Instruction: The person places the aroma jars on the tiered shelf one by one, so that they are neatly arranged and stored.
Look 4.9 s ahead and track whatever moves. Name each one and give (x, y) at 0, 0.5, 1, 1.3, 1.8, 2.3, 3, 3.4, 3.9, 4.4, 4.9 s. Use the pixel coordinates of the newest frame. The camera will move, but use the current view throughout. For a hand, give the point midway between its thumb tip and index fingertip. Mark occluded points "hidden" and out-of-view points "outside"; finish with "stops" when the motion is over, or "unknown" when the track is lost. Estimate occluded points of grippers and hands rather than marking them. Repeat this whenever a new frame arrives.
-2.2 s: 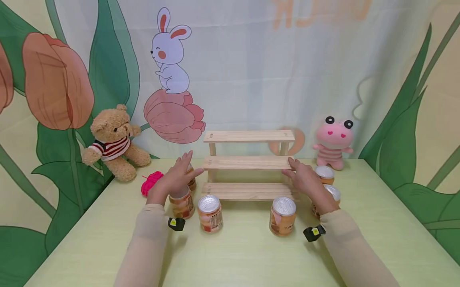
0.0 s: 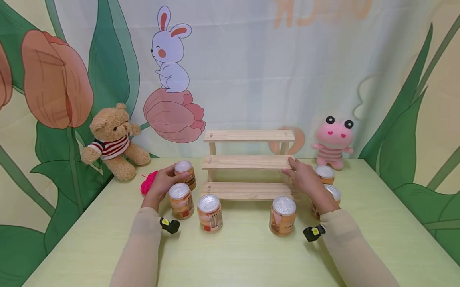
orange aroma jar with silver lid: (185, 175) (183, 174) (179, 160) (191, 140) (223, 126) (231, 125) stops
left hand: (189, 165) (186, 164) (182, 150) (194, 132) (224, 119) (232, 118) (235, 117) stops

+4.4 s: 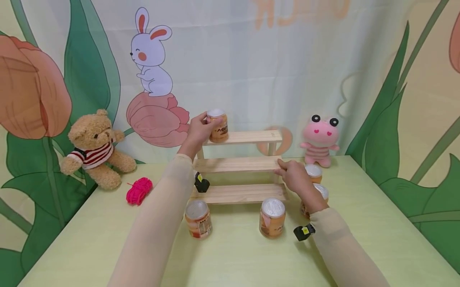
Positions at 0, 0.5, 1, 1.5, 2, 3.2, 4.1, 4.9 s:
orange aroma jar with silver lid: (169, 211) (169, 211) (169, 211) (169, 211) (169, 211) (168, 209) (168, 208) (173, 185)
left hand: (221, 119) (219, 116) (187, 130) (177, 170) (170, 189) (175, 197) (172, 194) (176, 173)

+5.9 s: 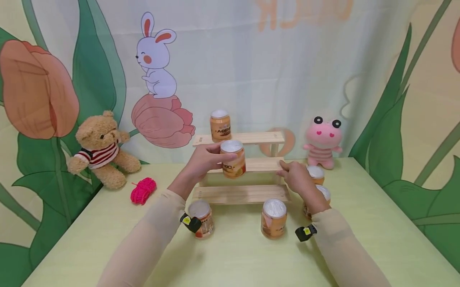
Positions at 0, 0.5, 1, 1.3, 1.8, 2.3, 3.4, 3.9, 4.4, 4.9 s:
orange aroma jar with silver lid: (233, 159) (250, 141) (257, 131) (258, 128) (257, 126) stops
left hand: (235, 149) (251, 131) (257, 122) (261, 120) (256, 117) (256, 116) (247, 128) (218, 156) (207, 187) (201, 203)

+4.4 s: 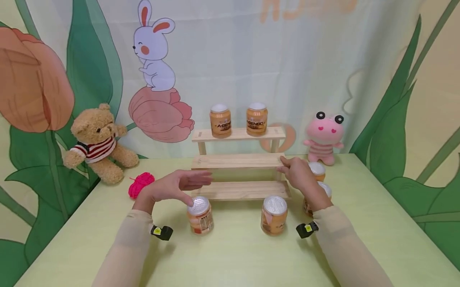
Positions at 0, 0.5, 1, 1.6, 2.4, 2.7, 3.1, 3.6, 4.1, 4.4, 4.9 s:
orange aroma jar with silver lid: (201, 215) (201, 215) (201, 215) (197, 222) (195, 188) (200, 160) (208, 150) (216, 150) stops
left hand: (206, 184) (201, 199) (203, 201) (200, 210) (199, 177) (202, 151) (212, 141) (220, 138) stops

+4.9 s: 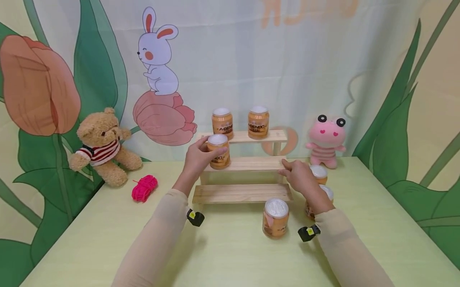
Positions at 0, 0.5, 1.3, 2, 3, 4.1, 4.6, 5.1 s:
orange aroma jar with silver lid: (275, 218) (275, 218) (275, 218) (275, 218) (275, 218) (266, 187) (262, 162) (259, 154)
left hand: (220, 141) (206, 140) (248, 173) (270, 198) (278, 205) (268, 175) (264, 152) (261, 143)

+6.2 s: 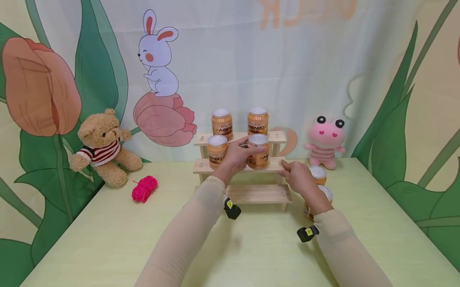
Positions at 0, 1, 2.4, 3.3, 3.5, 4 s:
left hand: (259, 141) (249, 145) (200, 164) (204, 164) stops

